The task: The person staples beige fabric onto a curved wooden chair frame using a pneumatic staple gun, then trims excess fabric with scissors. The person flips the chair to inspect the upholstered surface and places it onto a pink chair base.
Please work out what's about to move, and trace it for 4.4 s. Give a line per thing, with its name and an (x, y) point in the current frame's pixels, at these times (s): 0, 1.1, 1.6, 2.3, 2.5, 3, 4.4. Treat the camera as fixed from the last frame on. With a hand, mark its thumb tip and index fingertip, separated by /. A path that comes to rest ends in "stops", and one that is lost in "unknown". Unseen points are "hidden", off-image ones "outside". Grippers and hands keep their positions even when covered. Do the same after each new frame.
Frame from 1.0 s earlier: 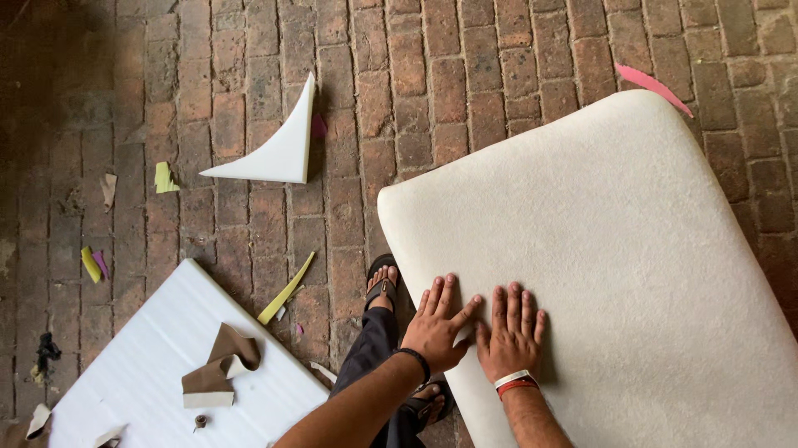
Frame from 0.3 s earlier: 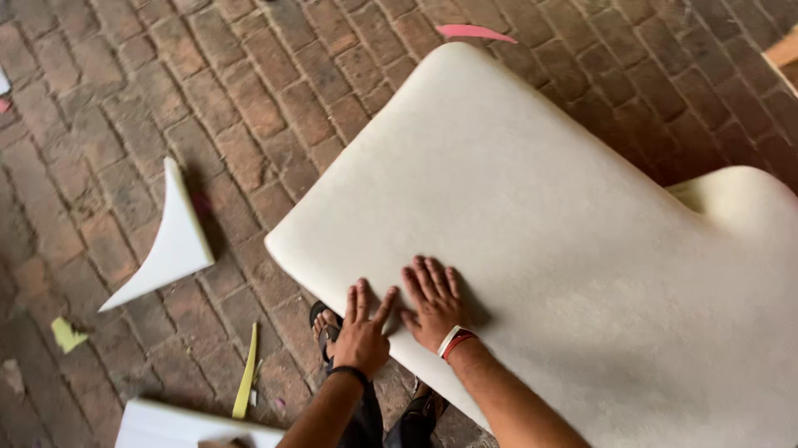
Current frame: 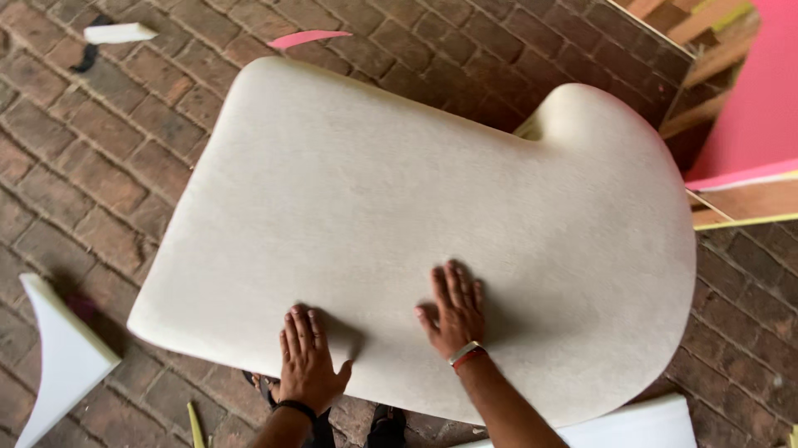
left hand: (347, 357)/(308, 308) (493, 308)/(490, 260) (390, 435)/(399, 386) outside outside outside outside
right hand: (417, 307)/(437, 266) (521, 364)/(580, 324) outside/(476, 438) outside outside outside outside

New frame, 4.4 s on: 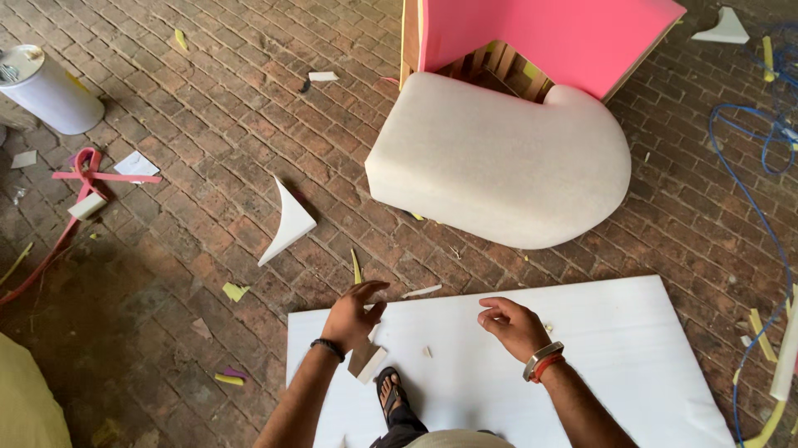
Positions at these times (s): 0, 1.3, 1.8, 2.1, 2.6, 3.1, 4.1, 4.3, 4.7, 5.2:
pink foam-padded chair frame: (536, 37) (536, 37) outside outside outside (389, 6) (360, 51) (352, 76) (332, 107) (341, 127)
left hand: (382, 306)/(387, 285) (311, 137)/(310, 131) (314, 61)/(311, 76) (330, 85)/(325, 99) (312, 113)/(308, 124) (317, 100)/(318, 116) (311, 121)/(325, 141) (305, 127)/(318, 142) (324, 144)/(335, 154) (332, 158)/(342, 164)
right hand: (480, 319)/(481, 304) (383, 134)/(387, 141) (340, 81)/(359, 95) (337, 75)/(367, 90) (327, 107)/(350, 119) (335, 113)/(356, 124) (371, 198)/(387, 210) (376, 200)/(394, 201) (379, 179)/(391, 164) (386, 176)/(394, 160)

